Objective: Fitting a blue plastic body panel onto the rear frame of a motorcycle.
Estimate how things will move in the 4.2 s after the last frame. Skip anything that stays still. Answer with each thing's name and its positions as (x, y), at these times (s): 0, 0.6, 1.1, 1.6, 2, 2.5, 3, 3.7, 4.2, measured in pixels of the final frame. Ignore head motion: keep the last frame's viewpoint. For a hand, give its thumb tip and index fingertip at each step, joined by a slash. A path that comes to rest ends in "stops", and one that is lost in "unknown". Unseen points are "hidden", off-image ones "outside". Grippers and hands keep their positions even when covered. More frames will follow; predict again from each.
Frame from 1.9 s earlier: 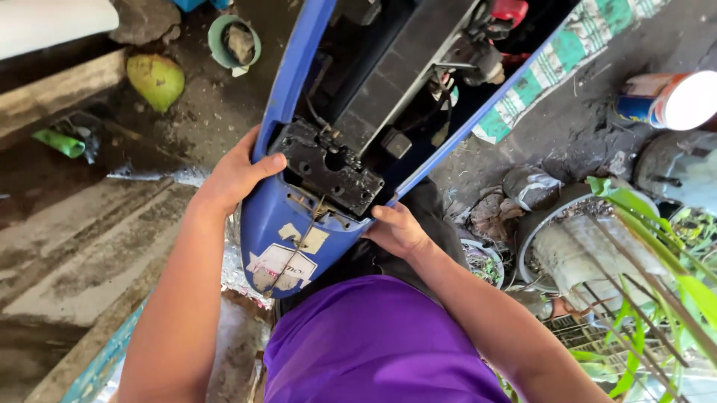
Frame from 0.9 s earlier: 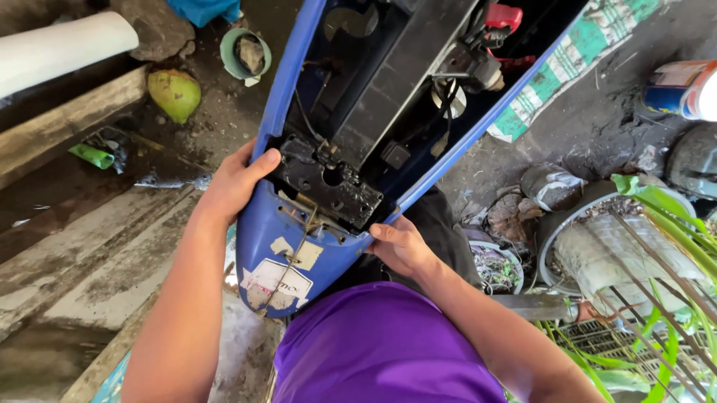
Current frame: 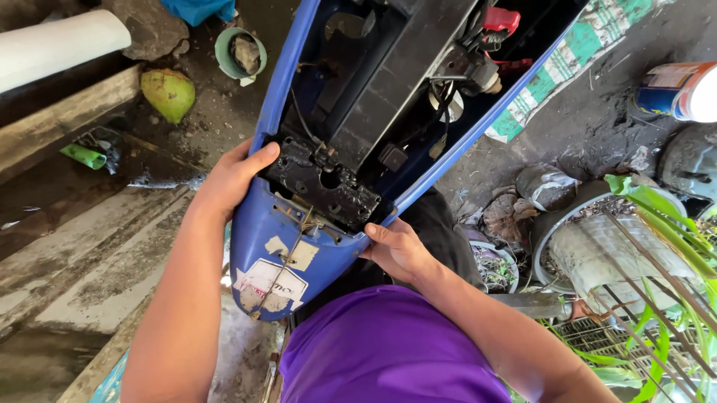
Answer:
left hand: (290, 149)/(278, 144) (290, 148)/(274, 143) (290, 145)/(278, 145) (204, 162)/(253, 159) (248, 230)/(255, 195) (248, 228)/(250, 197) (245, 267)/(253, 223) stops
right hand: (365, 231)/(360, 216) (363, 228)/(357, 215) (363, 223)/(357, 214) (361, 217)/(357, 209) (366, 223)/(360, 210) (369, 225)/(359, 225) (371, 231)/(359, 223) (375, 237)/(360, 230) (383, 247)/(377, 255)

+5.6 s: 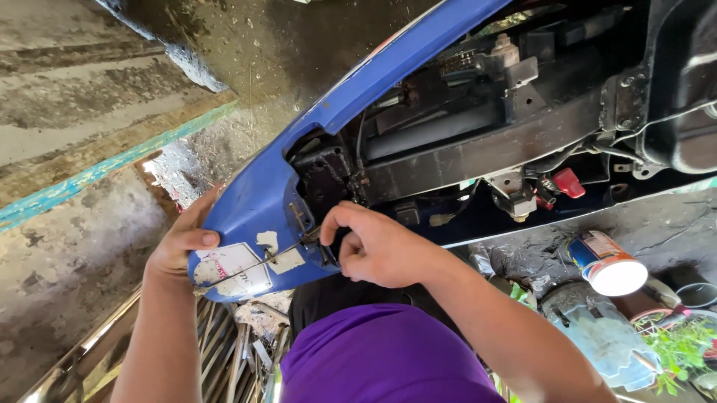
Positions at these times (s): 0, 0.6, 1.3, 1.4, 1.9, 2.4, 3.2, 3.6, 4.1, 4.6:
blue plastic motorcycle body panel: (267, 218) (270, 215) (271, 217) (271, 216) (272, 210) (273, 211) (280, 193) (283, 186) (286, 183) (290, 188)
left hand: (210, 238)/(236, 190) (199, 262)/(219, 193) (204, 265)/(219, 195) (204, 265)/(219, 196) (162, 238)/(227, 188) (280, 94)/(304, 86) (402, 49)/(399, 63) (441, 83)/(433, 3) (449, 87)/(451, 17) (457, 98)/(460, 21)
right hand: (353, 263)/(330, 245) (374, 252)/(334, 239) (373, 247)/(343, 243) (373, 247)/(343, 241) (360, 246)/(339, 228) (345, 257)/(334, 229) (327, 265)/(325, 222) stops

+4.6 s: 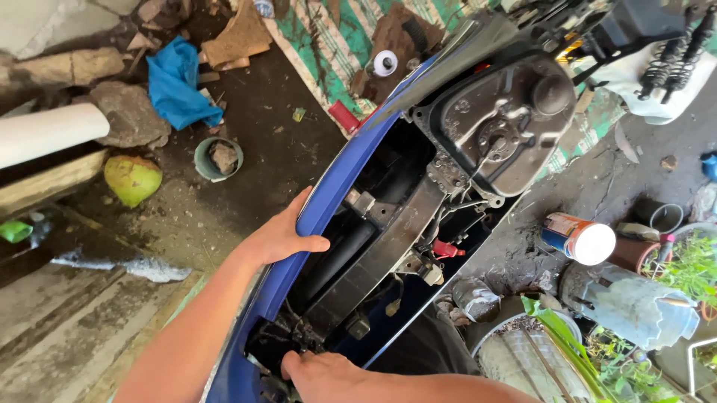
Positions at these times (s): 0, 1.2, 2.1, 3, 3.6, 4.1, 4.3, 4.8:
blue plastic motorcycle body panel: (237, 378) outside outside outside (213, 401) outside outside outside
red battery cable: (457, 254) (457, 254) (457, 254) (457, 254) (457, 254) (457, 254) (438, 252) (455, 259)
left hand: (326, 242)/(309, 183) (309, 240)/(311, 194) (326, 244)/(305, 189) unknown
right hand: outside/(288, 375) outside/(282, 381) outside/(283, 383) (498, 230)/(489, 236) (488, 208)/(445, 210) (469, 225)/(482, 222) (442, 242)/(439, 242) (460, 247)/(458, 250)

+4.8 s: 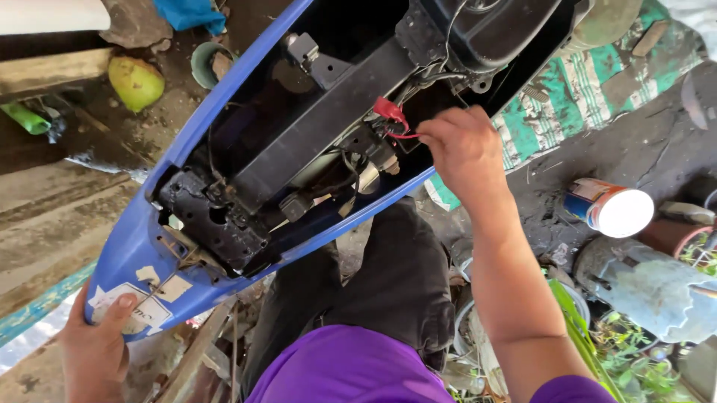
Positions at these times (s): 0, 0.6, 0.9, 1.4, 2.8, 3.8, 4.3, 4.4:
blue plastic motorcycle body panel: (146, 263) (131, 258) (140, 264) stops
red battery cable: (410, 135) (398, 135) (429, 127) (433, 145) stops
left hand: (130, 292)/(100, 276) (134, 298)/(104, 280) (160, 316)/(141, 299) (307, 286)/(311, 285) (215, 322)/(215, 336) (445, 242)/(435, 218) (376, 256)/(371, 226) (251, 200)/(225, 165)
right hand: (424, 132)/(421, 134) (407, 118)/(404, 131) (436, 103)/(426, 101) (295, 292)/(293, 249) (311, 292)/(306, 264) (578, 256)/(516, 210) (446, 213)/(459, 192) (433, 200)/(440, 199)

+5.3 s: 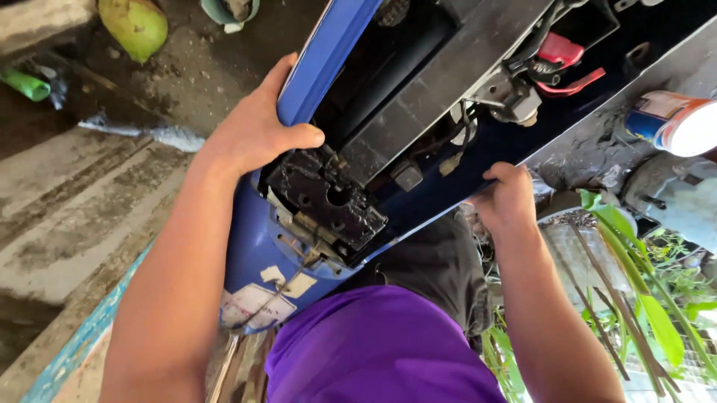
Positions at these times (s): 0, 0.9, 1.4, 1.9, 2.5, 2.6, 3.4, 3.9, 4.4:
blue plastic motorcycle body panel: (269, 255) (266, 253) (252, 262) (261, 265) (285, 264) (281, 272) (240, 397) outside outside
left hand: (318, 137)/(300, 56) (311, 140)/(294, 59) (318, 148)/(291, 66) (312, 138)/(288, 58) (343, 9)/outside (327, 6)/outside (263, 124)/(256, 26) (257, 227)/(241, 150) (261, 323)/(226, 261)
right hand: (485, 181)/(485, 158) (470, 185)/(485, 173) (459, 201)/(465, 187) (468, 190)/(469, 176) (476, 166)/(491, 155) (474, 167)/(488, 155) (440, 256)/(447, 230) (421, 292)/(431, 267) (437, 316)/(437, 308)

